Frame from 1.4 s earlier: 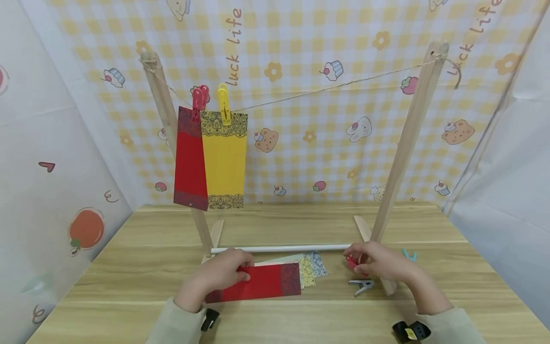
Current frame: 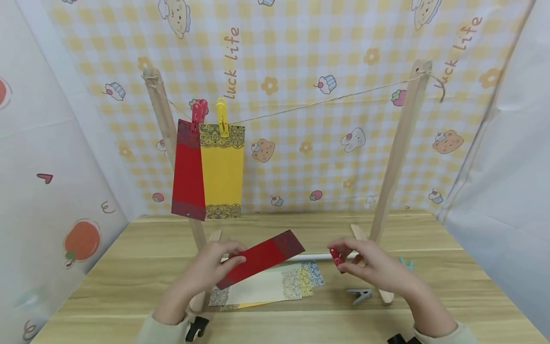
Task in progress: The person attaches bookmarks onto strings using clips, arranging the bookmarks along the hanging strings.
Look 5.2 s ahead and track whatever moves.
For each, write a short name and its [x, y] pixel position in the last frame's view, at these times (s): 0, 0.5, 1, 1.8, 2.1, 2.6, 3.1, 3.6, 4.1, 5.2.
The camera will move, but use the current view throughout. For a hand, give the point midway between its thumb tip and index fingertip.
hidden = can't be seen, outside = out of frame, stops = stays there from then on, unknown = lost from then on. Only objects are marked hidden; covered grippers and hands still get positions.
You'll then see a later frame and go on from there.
red bookmark: [259, 258] [260, 240] [258, 220] [257, 198] [255, 188] [255, 180] [257, 179] [257, 178] [258, 178] [263, 173]
red clip: [336, 257] [322, 235] [311, 204] [286, 157] [281, 137] [271, 113] [259, 101] [258, 111] [257, 118] [257, 119]
left hand: [243, 262] [243, 247] [240, 230] [239, 211] [241, 201] [242, 192] [244, 190] [244, 189] [245, 189] [238, 219]
right hand: [329, 260] [317, 233] [308, 201] [287, 151] [283, 130] [270, 106] [254, 93] [252, 101] [248, 108] [293, 156]

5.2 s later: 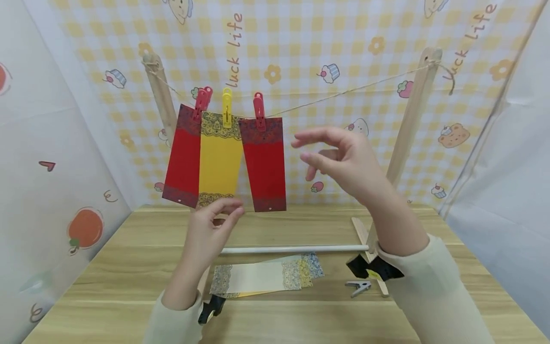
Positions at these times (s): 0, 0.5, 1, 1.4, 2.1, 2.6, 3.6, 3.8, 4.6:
cream bookmark: [256, 277] [256, 277] [256, 277] [256, 277] [260, 278] [258, 278] [261, 283] [261, 282] [266, 288]
left hand: [239, 210] [258, 233] [265, 252] [263, 259] [254, 273] [251, 280] [251, 285] [251, 286] [249, 290]
right hand: [296, 148] [331, 230] [343, 266] [349, 283] [354, 297] [360, 301] [354, 285] [350, 278] [344, 276]

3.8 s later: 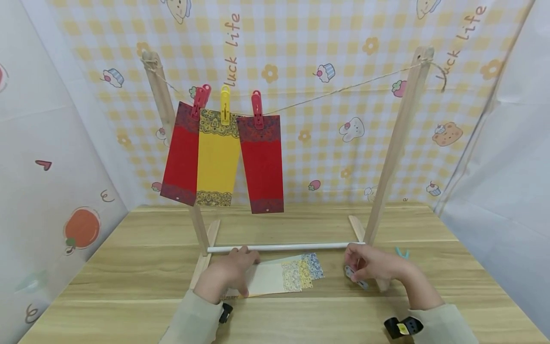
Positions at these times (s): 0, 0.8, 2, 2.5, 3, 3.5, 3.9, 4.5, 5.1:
cream bookmark: [260, 279] [265, 284] [268, 283] [271, 275] [271, 263] [271, 243] [274, 227] [280, 205] [277, 179]
gray clip: [355, 277] [354, 274] [351, 270] [349, 267] [346, 262] [340, 247] [332, 225] [331, 185] [319, 139]
left hand: [249, 284] [248, 288] [252, 280] [252, 275] [254, 266] [251, 251] [252, 239] [259, 222] [260, 199]
right hand: [347, 275] [342, 273] [338, 269] [338, 267] [337, 263] [333, 245] [329, 221] [331, 181] [318, 134]

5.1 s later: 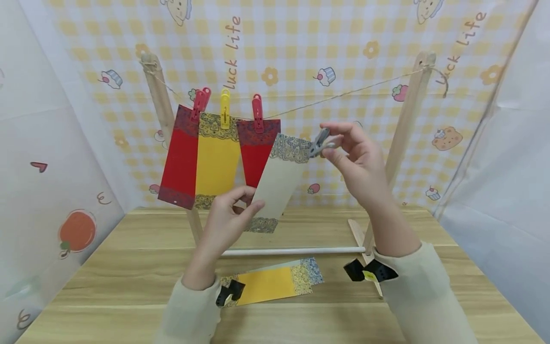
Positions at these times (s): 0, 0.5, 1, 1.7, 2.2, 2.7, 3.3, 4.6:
cream bookmark: [278, 183] [289, 173] [295, 170] [294, 172] [295, 169] [293, 171] [298, 166] [298, 166]
gray clip: [320, 143] [317, 106] [308, 90] [297, 100] [298, 106] [296, 112] stops
left hand: [260, 203] [276, 196] [284, 191] [284, 192] [284, 190] [279, 192] [271, 207] [259, 253]
right hand: [319, 138] [315, 99] [308, 78] [293, 88] [291, 96] [294, 98] [327, 124] [398, 233]

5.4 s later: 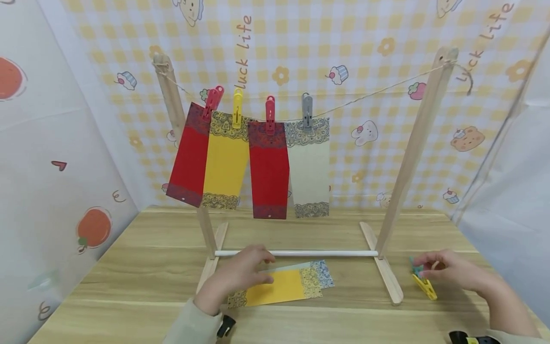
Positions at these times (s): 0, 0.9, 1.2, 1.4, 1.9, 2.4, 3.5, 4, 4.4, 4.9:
yellow bookmark: [277, 287] [277, 289] [277, 290] [277, 290] [278, 290] [280, 290] [284, 293] [286, 301] [288, 297] [291, 288]
yellow clip: [425, 286] [434, 291] [434, 292] [434, 291] [437, 287] [436, 279] [423, 271] [419, 265] [414, 259] [410, 253]
left hand: [271, 274] [267, 292] [267, 292] [266, 292] [266, 292] [265, 291] [268, 288] [272, 289] [274, 285] [275, 271]
right hand: [416, 272] [422, 291] [423, 291] [422, 288] [422, 280] [423, 273] [411, 265] [410, 258] [407, 253] [404, 246]

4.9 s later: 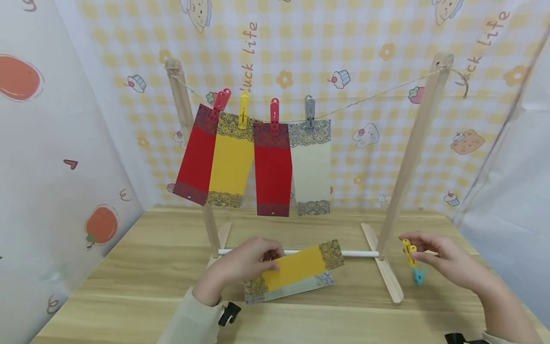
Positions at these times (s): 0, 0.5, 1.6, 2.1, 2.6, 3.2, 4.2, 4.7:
yellow bookmark: [295, 267] [306, 245] [327, 202] [333, 184] [334, 176] [337, 173] [343, 171] [347, 169]
yellow clip: [410, 252] [403, 242] [388, 174] [377, 129] [365, 94] [359, 91] [358, 111] [356, 109]
left hand: [277, 268] [287, 251] [306, 217] [314, 202] [316, 195] [319, 192] [326, 191] [325, 196]
right hand: [404, 246] [399, 236] [387, 171] [375, 122] [366, 83] [357, 79] [353, 103] [356, 97]

